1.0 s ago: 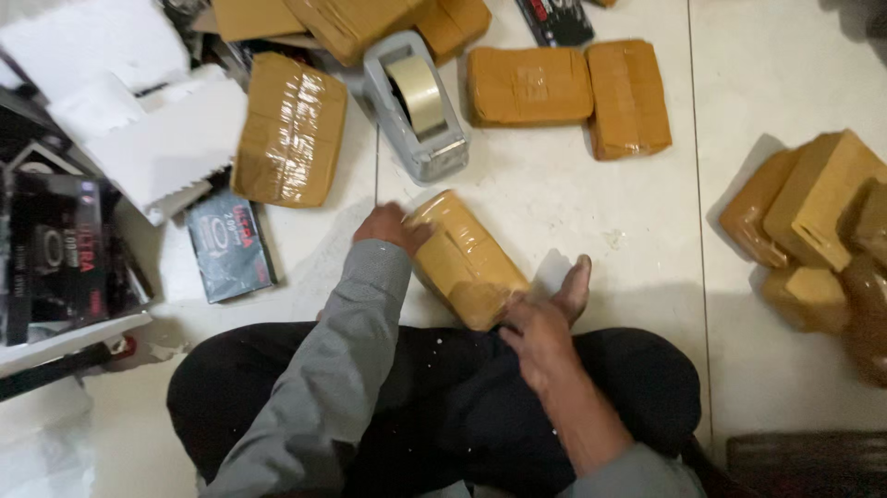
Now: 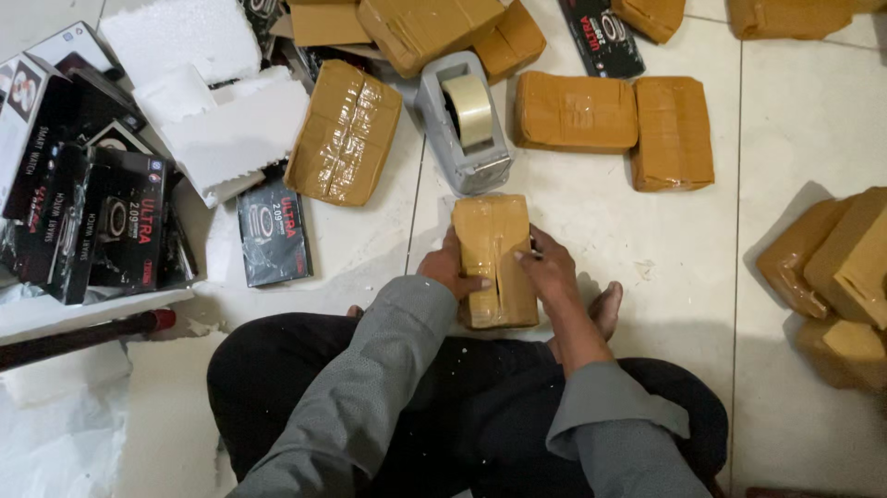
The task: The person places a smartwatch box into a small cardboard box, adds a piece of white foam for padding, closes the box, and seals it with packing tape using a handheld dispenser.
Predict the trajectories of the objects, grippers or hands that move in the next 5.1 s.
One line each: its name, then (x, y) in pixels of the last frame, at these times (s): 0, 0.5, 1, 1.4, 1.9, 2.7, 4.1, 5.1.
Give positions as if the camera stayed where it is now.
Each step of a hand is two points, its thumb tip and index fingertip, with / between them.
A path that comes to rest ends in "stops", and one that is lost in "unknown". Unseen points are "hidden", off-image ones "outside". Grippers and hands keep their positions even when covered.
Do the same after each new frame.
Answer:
left hand: (486, 288)/(448, 228) (485, 287)/(453, 229) (484, 286)/(454, 228) (484, 286)/(454, 232) (484, 285)/(453, 229) (484, 285)/(456, 231) (387, 165)/(372, 154) (436, 239)/(427, 204)
right hand: (518, 260)/(529, 228) (517, 254)/(528, 222) (515, 253)/(528, 224) (515, 253)/(527, 224) (515, 252)/(526, 221) (515, 251)/(526, 222) (567, 193)/(568, 173) (526, 207)/(517, 203)

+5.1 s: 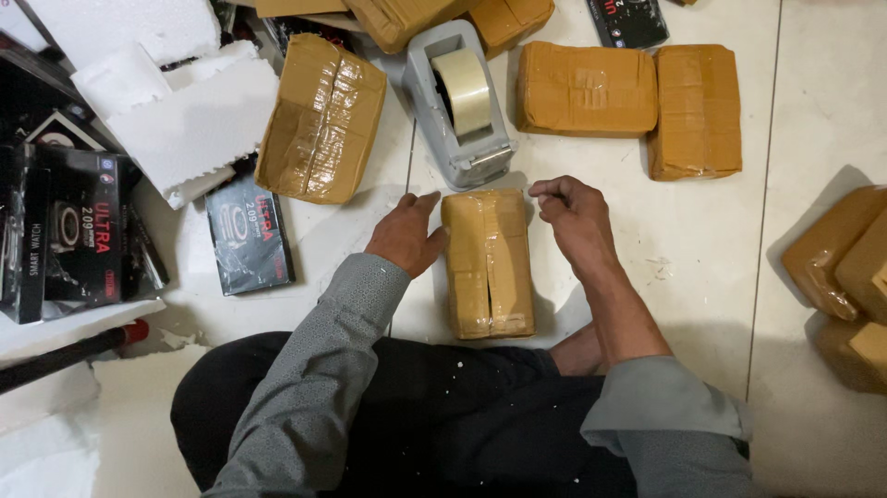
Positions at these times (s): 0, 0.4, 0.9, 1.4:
right hand: (545, 201)/(534, 194) (551, 200)/(533, 201) (538, 210)/(528, 214) (522, 239)/(539, 226)

